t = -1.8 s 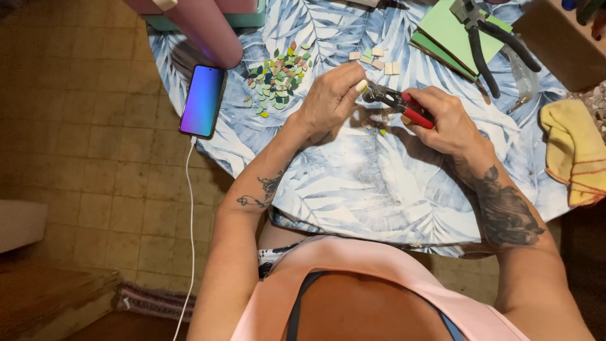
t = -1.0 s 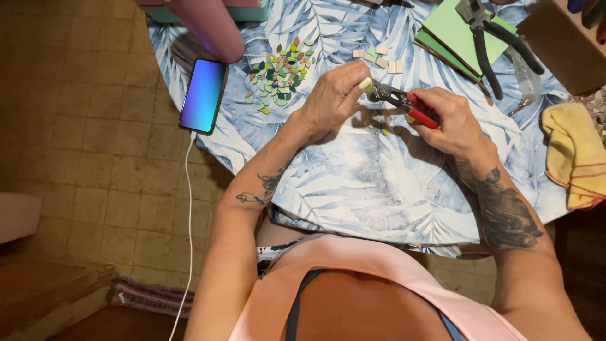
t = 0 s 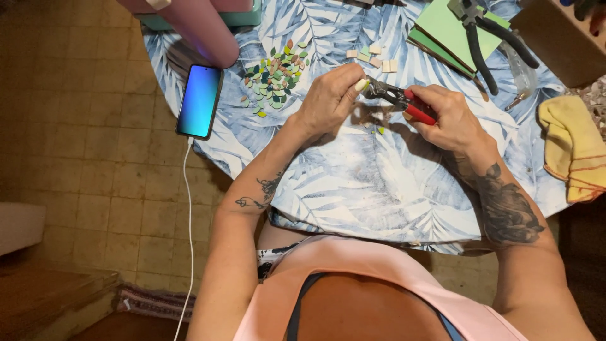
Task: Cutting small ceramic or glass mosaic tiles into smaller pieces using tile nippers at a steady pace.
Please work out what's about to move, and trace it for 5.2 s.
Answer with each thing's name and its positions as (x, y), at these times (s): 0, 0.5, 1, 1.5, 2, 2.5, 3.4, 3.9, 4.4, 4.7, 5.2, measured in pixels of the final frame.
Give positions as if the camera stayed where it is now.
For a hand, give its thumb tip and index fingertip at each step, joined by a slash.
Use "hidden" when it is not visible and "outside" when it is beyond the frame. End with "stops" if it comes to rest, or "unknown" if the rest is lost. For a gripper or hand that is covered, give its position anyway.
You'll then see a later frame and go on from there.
red-handled tile nippers: (401, 98) (401, 98) (401, 99) (403, 99) (401, 100) (400, 100) (401, 98) (401, 100) (422, 70) stops
lime green leaf-shaped tile piece: (365, 87) (366, 87) (367, 89) (368, 88) (368, 88) (368, 90) (365, 85) (366, 87) (337, 52) (331, 47) (342, 56)
left hand: (361, 83)/(359, 91) (359, 80)/(362, 90) (361, 83)/(360, 93) (363, 82)/(361, 95) (366, 83)/(361, 95) (365, 84)/(362, 94) (360, 75)/(357, 91) (362, 79)/(358, 94) (333, 56)/(340, 63) (329, 54)/(339, 60) (335, 56)/(349, 69)
right hand: (409, 118)/(406, 92) (411, 122)/(407, 97) (409, 121)/(408, 89) (413, 124)/(409, 94) (412, 121)/(410, 87) (411, 123)/(409, 91) (408, 122)/(406, 89) (410, 122)/(406, 93) (413, 97)/(413, 90) (413, 100)/(410, 86) (408, 96)/(409, 86)

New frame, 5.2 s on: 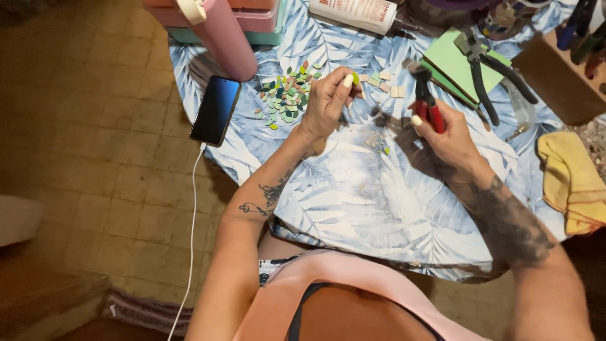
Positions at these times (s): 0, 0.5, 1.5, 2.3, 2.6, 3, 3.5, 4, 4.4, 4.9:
red-handled tile nippers: (424, 98) (395, 76) (396, 101) (394, 107) (394, 107) (393, 107) (394, 110) (393, 110) (394, 109) (407, 109)
lime green leaf-shaped tile piece: (355, 79) (367, 94) (361, 87) (361, 90) (360, 90) (360, 91) (361, 95) (361, 95) (361, 94) hidden
left hand: (349, 78)/(361, 90) (367, 93)/(373, 99) (356, 80)/(357, 96) (356, 81)/(359, 93) (354, 81)/(356, 93) (355, 84)/(357, 96) (357, 88)/(360, 96) (357, 89)/(361, 96) (356, 87)/(359, 97) (383, 117)/(383, 129)
right hand: (414, 120)/(415, 111) (374, 102)/(384, 78) (403, 126)/(400, 99) (404, 131)/(400, 103) (402, 133)/(399, 104) (405, 132)/(400, 108) (405, 134)/(399, 104) (402, 133)/(398, 105) (406, 130)/(400, 111) (388, 125)/(397, 108)

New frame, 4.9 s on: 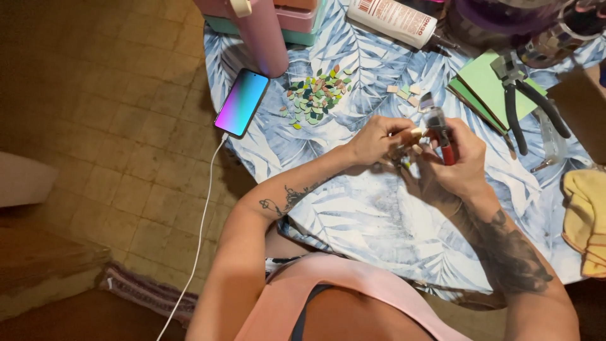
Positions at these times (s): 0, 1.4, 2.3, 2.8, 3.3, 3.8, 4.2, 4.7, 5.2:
red-handled tile nippers: (440, 131) (472, 107) (469, 101) (466, 105) (437, 125) (431, 128) (433, 120) (437, 119) (422, 128)
lime green leaf-shaped tile piece: hidden (397, 99) (385, 83) (399, 97) hidden hidden hidden hidden (393, 108)
left hand: (415, 134)/(413, 147) (398, 106)/(406, 96) (391, 94)/(390, 69) (395, 102)/(403, 91) (410, 147)/(406, 149) (410, 151)/(407, 156) (408, 136)/(407, 150) (393, 108)/(386, 120) (392, 101)/(382, 116)
right hand: (418, 143)/(430, 128) (445, 125)/(448, 116) (445, 123)/(446, 115) (442, 124)/(445, 117) (419, 141)/(424, 124) (412, 145)/(415, 130) (410, 142)/(413, 130) (426, 134)/(427, 124) (431, 152)/(427, 126)

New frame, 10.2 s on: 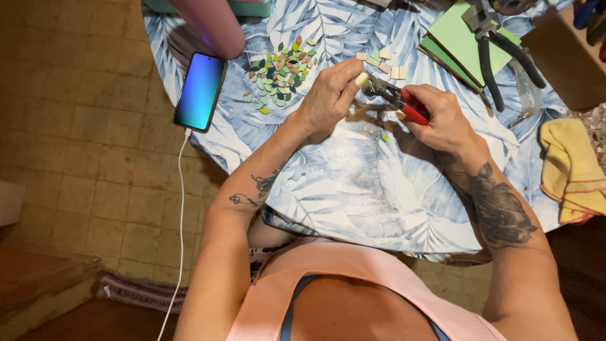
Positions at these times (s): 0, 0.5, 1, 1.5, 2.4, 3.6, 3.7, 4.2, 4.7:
red-handled tile nippers: (398, 98) (397, 98) (397, 99) (398, 100) (412, 82) (400, 98) stops
left hand: (363, 76)/(355, 88) (361, 76)/(355, 87) (364, 78)/(359, 90) (368, 79)/(358, 92) (367, 70)/(369, 85) (364, 78)/(359, 86) (366, 78)/(357, 91) stops

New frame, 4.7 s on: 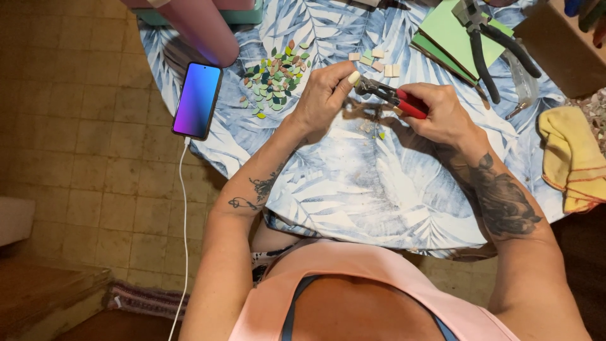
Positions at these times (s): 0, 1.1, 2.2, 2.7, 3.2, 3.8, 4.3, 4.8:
red-handled tile nippers: (392, 96) (393, 95) (392, 94) (393, 95) (426, 59) stops
lime green leaf-shaped tile piece: (358, 82) (358, 82) (358, 83) (359, 83) (358, 82) (357, 80) (366, 88) (270, 113)
left hand: (355, 76)/(348, 89) (355, 75)/(353, 89) (355, 75)/(349, 89) (356, 77)/(347, 91) (355, 82)/(350, 92) (353, 73)/(363, 73) (367, 95)/(370, 84) (271, 115)/(271, 105)
right hand: (405, 115)/(398, 97) (406, 114)/(399, 98) (404, 114)/(397, 89) (406, 114)/(399, 98) (412, 84)/(409, 77) (413, 80)/(408, 73) stops

